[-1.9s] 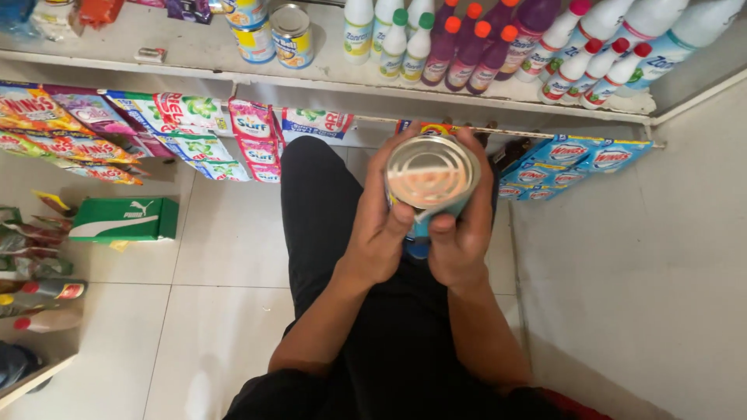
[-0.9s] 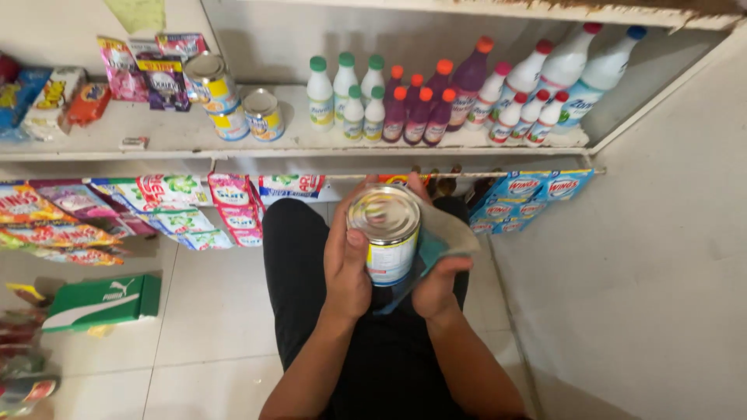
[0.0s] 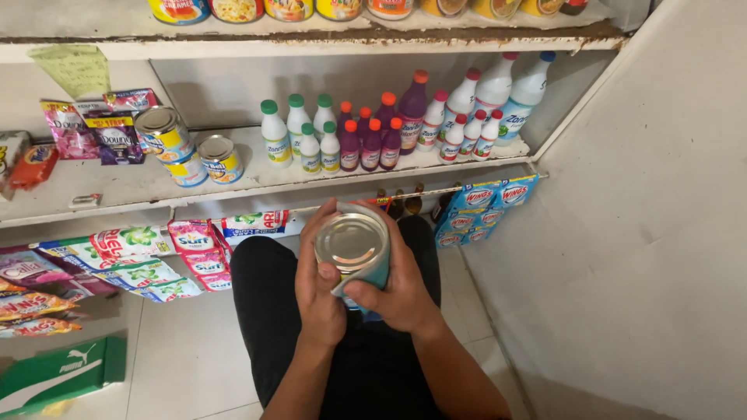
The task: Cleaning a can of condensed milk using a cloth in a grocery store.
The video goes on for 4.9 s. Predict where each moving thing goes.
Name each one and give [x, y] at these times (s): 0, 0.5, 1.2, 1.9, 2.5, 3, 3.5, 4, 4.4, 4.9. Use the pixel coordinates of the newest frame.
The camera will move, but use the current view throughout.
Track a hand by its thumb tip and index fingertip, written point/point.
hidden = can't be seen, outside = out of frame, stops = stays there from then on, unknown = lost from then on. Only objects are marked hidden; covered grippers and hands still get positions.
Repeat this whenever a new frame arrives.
yellow and blue condensed milk can: [351, 251] [343, 258] [353, 261] [303, 268] [333, 267] [339, 264] [335, 269] [337, 258] [350, 254] [349, 260]
blue and grey cloth: [371, 275] [365, 282] [366, 289] [326, 298] [353, 291] [360, 288] [370, 265] [380, 254] [391, 257] [389, 238]
left hand: [329, 266]/[344, 216] [312, 282]/[331, 223] [322, 277]/[338, 225] [275, 286]/[288, 228] [316, 278]/[320, 232] [323, 278]/[323, 228] [312, 281]/[319, 231] [320, 280]/[303, 224] [329, 272]/[316, 225] [332, 274]/[319, 224]
right hand: [347, 291]/[360, 208] [342, 306]/[347, 224] [344, 301]/[352, 225] [294, 326]/[308, 228] [331, 311]/[337, 224] [339, 312]/[345, 219] [334, 308]/[340, 221] [361, 275]/[350, 213] [370, 272]/[380, 233] [396, 239]/[358, 209]

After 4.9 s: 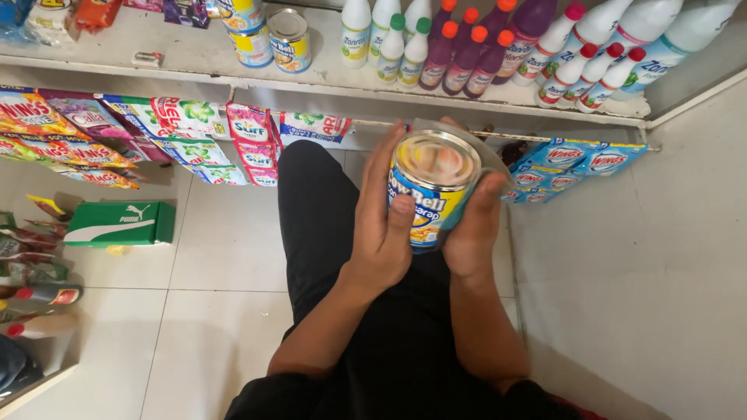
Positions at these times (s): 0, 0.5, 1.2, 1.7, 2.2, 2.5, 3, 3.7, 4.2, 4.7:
yellow and blue condensed milk can: [430, 184] [449, 187] [452, 177] [464, 185] [409, 190] [385, 168] [382, 177] [385, 175] [380, 177] [375, 182]
blue and grey cloth: [488, 169] [496, 176] [459, 198] [504, 188] [465, 160] [424, 186] [430, 188] [427, 185] [435, 179] [431, 180]
left hand: [410, 196]/[403, 131] [454, 222]/[421, 136] [448, 226]/[429, 141] [453, 253]/[440, 140] [419, 204]/[383, 129] [394, 179]/[351, 116] [402, 198]/[334, 122] [393, 184]/[344, 118] [386, 197]/[334, 123] [379, 202]/[328, 127]
right hand: [503, 173]/[453, 123] [534, 175]/[485, 127] [465, 176]/[474, 133] [530, 175]/[475, 135] [469, 171]/[433, 124] [415, 199]/[436, 132] [432, 191]/[394, 153] [422, 191]/[402, 143] [437, 188]/[398, 142] [431, 191]/[393, 145]

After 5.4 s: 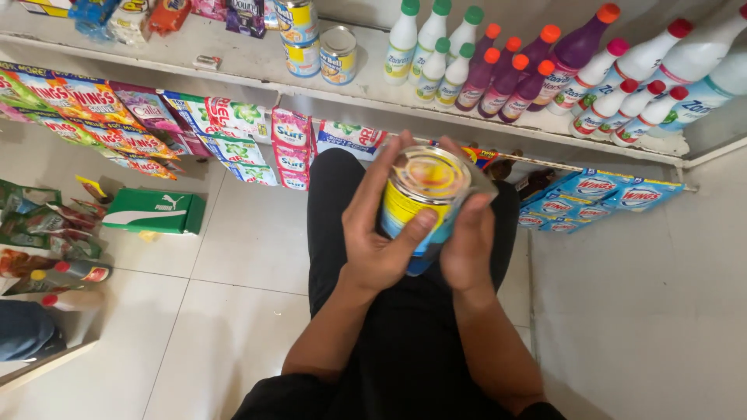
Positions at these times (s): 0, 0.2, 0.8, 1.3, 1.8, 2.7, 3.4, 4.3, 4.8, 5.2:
yellow and blue condensed milk can: [424, 196] [444, 205] [440, 203] [452, 197] [433, 191] [403, 177] [396, 180] [404, 189] [411, 188] [425, 195]
blue and grey cloth: [476, 189] [494, 179] [487, 199] [495, 187] [478, 185] [444, 179] [436, 197] [444, 195] [455, 185] [468, 176]
left hand: [439, 213]/[396, 141] [467, 229]/[421, 154] [459, 223]/[414, 151] [461, 212]/[426, 145] [426, 199]/[396, 132] [416, 187]/[371, 133] [413, 190]/[379, 136] [417, 195]/[402, 139] [431, 213]/[402, 142] [429, 208]/[415, 149]
right hand: [486, 199]/[448, 149] [530, 203]/[476, 135] [493, 209]/[456, 152] [512, 199]/[475, 145] [471, 198]/[467, 135] [441, 183]/[429, 133] [427, 205]/[427, 161] [437, 203]/[431, 148] [457, 203]/[441, 144] [488, 196]/[452, 141]

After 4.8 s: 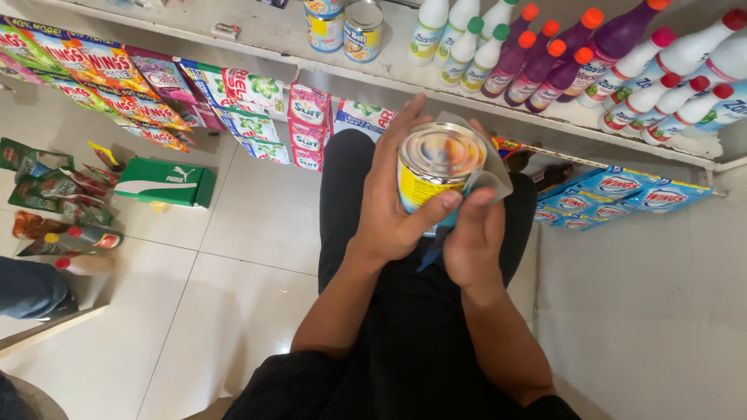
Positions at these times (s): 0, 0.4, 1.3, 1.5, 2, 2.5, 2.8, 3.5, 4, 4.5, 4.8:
yellow and blue condensed milk can: [439, 173] [454, 181] [448, 171] [448, 174] [456, 180] [453, 175] [449, 178] [449, 183] [456, 180] [451, 181] [448, 182]
blue and grey cloth: [488, 173] [503, 164] [495, 160] [493, 167] [506, 164] [503, 169] [497, 162] [498, 158] stops
left hand: [459, 200]/[432, 122] [458, 195]/[445, 131] [460, 196]/[429, 121] [458, 199]/[429, 126] [453, 206]/[441, 122] [441, 200]/[428, 119] [445, 195]/[418, 114] [440, 200]/[424, 117] [450, 207]/[436, 115] [468, 204]/[436, 114] [452, 208]/[426, 115]
right hand: [490, 192]/[473, 127] [526, 186]/[485, 125] [501, 188]/[482, 111] [479, 207]/[486, 124] [505, 193]/[493, 128] [508, 193]/[493, 115] [490, 174]/[485, 122] [492, 168]/[477, 120] [491, 173]/[495, 116] [487, 171]/[489, 121] [500, 172]/[484, 122]

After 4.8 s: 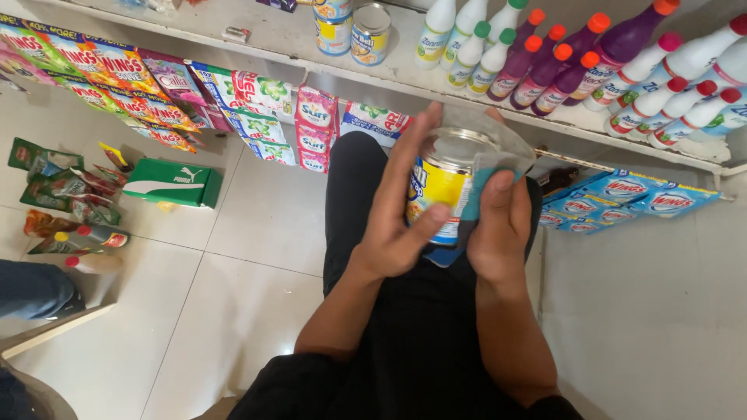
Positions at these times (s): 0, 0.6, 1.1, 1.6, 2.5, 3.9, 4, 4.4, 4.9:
yellow and blue condensed milk can: [449, 183] [436, 190] [441, 186] [433, 190] [441, 176] [469, 169] stops
blue and grey cloth: [496, 157] [487, 167] [491, 165] [478, 168] [482, 157] [508, 154] [514, 155] [510, 155] [528, 141]
left hand: [453, 209]/[427, 117] [446, 206]/[416, 115] [440, 204]/[410, 113] [435, 197]/[416, 122] [450, 189]/[414, 117] [468, 180]/[438, 116] [465, 183]/[442, 113] [456, 177]/[435, 120] [470, 192]/[447, 116]
right hand: [501, 173]/[485, 124] [490, 183]/[474, 118] [496, 180]/[480, 121] [463, 186]/[476, 118] [480, 178]/[489, 121] [498, 177]/[529, 124] [513, 176]/[535, 122] [495, 173]/[531, 124] [538, 165]/[528, 113]

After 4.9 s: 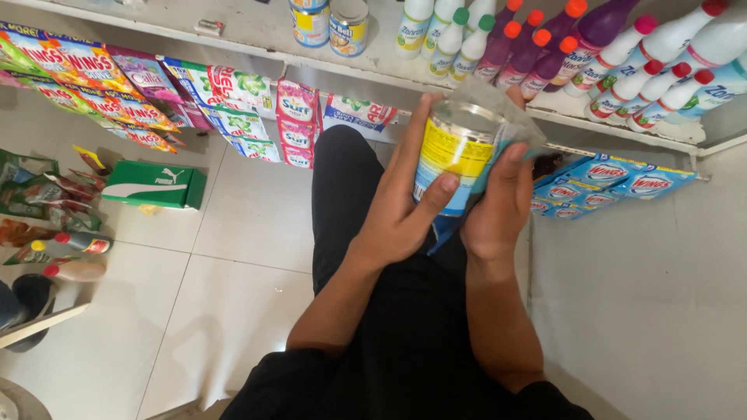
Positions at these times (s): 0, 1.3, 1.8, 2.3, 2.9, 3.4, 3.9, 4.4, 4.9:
yellow and blue condensed milk can: [458, 157] [442, 158] [440, 159] [449, 160] [450, 153] [453, 160] [470, 154] [451, 160] [474, 153]
blue and grey cloth: [511, 126] [486, 137] [483, 147] [499, 147] [478, 171] [503, 157] [500, 176] [492, 176] [519, 172]
left hand: [454, 179]/[430, 103] [431, 161]/[413, 98] [441, 160]/[410, 92] [442, 169]/[397, 90] [445, 161]/[406, 92] [464, 179]/[417, 94] [468, 168]/[435, 100] [450, 172]/[424, 99] [488, 179]/[442, 95]
right hand: [521, 149]/[510, 98] [481, 149]/[496, 100] [477, 159]/[499, 101] [489, 168]/[513, 108] [458, 183]/[499, 121] [496, 177]/[508, 118] [489, 182]/[520, 125] [498, 187]/[482, 154] [499, 181]/[529, 118]

